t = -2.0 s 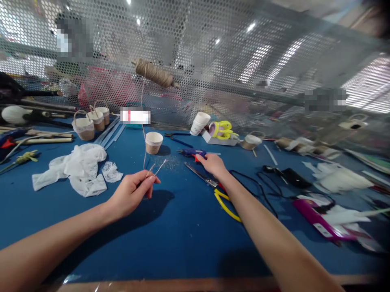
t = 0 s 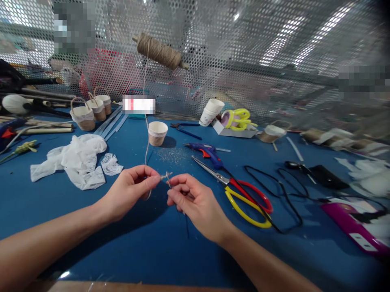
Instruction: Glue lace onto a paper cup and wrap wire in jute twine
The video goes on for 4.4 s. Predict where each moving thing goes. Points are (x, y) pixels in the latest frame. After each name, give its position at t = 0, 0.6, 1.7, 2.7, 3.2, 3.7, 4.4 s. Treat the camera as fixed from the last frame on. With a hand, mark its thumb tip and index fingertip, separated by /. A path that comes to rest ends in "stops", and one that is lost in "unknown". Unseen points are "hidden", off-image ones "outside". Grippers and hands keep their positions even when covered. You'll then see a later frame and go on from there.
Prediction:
thin silver wire: (169, 186) (170, 185) (169, 187) (166, 191) (164, 192) (164, 193) (159, 207)
left hand: (209, 176)/(203, 182) (207, 174)/(202, 180) (208, 176)/(203, 181) (212, 183)/(205, 185) stops
right hand: (215, 189)/(215, 186) (216, 189)/(212, 177) (214, 191)/(210, 175) (212, 194)/(207, 177) (211, 195)/(207, 177) (211, 196)/(207, 176) (220, 188)/(211, 177)

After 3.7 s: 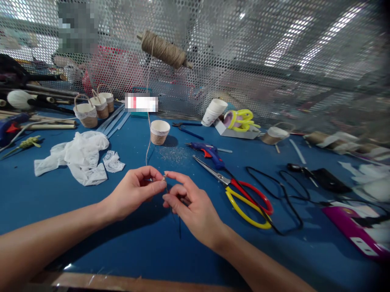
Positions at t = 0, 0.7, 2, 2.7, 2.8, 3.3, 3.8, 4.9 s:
thin silver wire: (166, 189) (161, 203) (149, 214) (149, 213) (148, 212) (144, 216) (147, 210) (142, 213)
left hand: (216, 182)/(207, 185) (215, 182)/(206, 186) (219, 190)/(209, 193) (218, 190)/(210, 192) (218, 190)/(210, 192) (216, 193)/(210, 195) (216, 188)/(209, 191) (214, 188)/(208, 191)
right hand: (212, 193)/(209, 174) (221, 187)/(213, 175) (227, 187)/(224, 196) (223, 189)/(221, 196) (223, 189)/(222, 196) (224, 190)/(220, 197) (224, 178)/(217, 186) (224, 177)/(218, 185)

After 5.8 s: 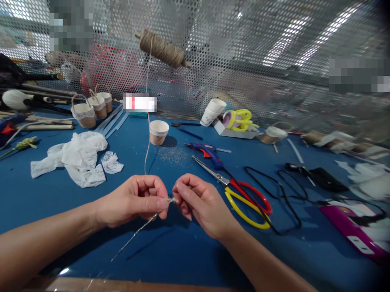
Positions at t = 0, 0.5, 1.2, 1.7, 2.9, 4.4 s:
thin silver wire: (149, 221) (150, 214) (165, 185) (166, 183) (167, 182) (162, 168)
jute twine strand: (147, 150) (146, 147) (144, 151) (145, 147) (145, 147) (136, 138)
left hand: (219, 201)/(208, 203) (217, 193)/(207, 197) (212, 188)/(208, 191) (209, 185)/(210, 191) (208, 183)/(213, 188) (190, 177)/(193, 174)
right hand: (222, 182)/(222, 191) (222, 185)/(221, 193) (219, 182)/(216, 188) (222, 179)/(218, 186) (219, 182)/(219, 185) (247, 159)/(249, 164)

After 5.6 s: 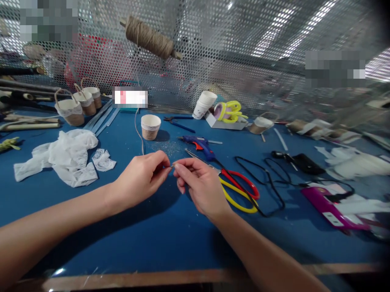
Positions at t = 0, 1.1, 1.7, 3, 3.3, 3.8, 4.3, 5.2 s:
left hand: (213, 168)/(213, 171) (213, 167)/(210, 172) (207, 168)/(209, 171) (208, 166)/(209, 171) (209, 167)/(210, 171) (213, 171)/(212, 175) (218, 173)/(212, 180) (221, 172)/(211, 179)
right hand: (222, 165)/(220, 166) (224, 162)/(218, 165) (220, 164)/(220, 169) (227, 160)/(219, 163) (232, 157)/(234, 175) (220, 166)/(222, 174) (222, 163)/(224, 171) (227, 160)/(221, 167)

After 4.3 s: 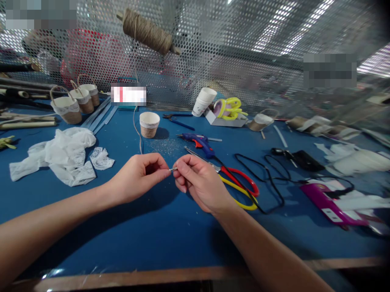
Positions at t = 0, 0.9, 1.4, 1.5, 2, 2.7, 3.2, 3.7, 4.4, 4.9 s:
blue hot glue gun: (200, 142) (200, 142) (200, 142) (200, 142) (200, 142) (206, 143) (210, 169) (210, 172) stops
thin silver wire: (171, 170) (172, 170) (171, 170) (171, 169) (165, 162) (151, 161) (149, 157) (151, 160) stops
jute twine strand: (140, 136) (140, 136) (141, 136) (141, 136) (139, 132) (132, 132) (136, 135) (138, 137) stops
left hand: (217, 171)/(212, 177) (221, 170)/(210, 177) (221, 170)/(209, 177) (221, 170)/(210, 178) (216, 166)/(208, 173) (206, 163)/(197, 169) (200, 160)/(193, 166) stops
right hand: (222, 160)/(223, 168) (227, 157)/(220, 164) (222, 162)/(219, 167) (227, 158)/(218, 161) (239, 141)/(237, 143) (242, 155)/(244, 157) (235, 173)/(238, 180) (238, 176)/(236, 170) (244, 175)/(230, 175) (236, 174)/(235, 179)

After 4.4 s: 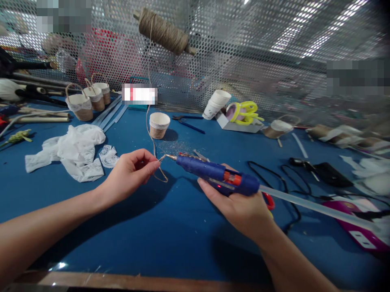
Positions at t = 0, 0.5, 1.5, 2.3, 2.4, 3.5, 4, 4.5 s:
right hand: (255, 182)/(239, 180) (247, 180)/(246, 185) (256, 182)/(239, 184) (260, 182)/(242, 181) (262, 182)/(243, 181) (251, 180)/(245, 177) unknown

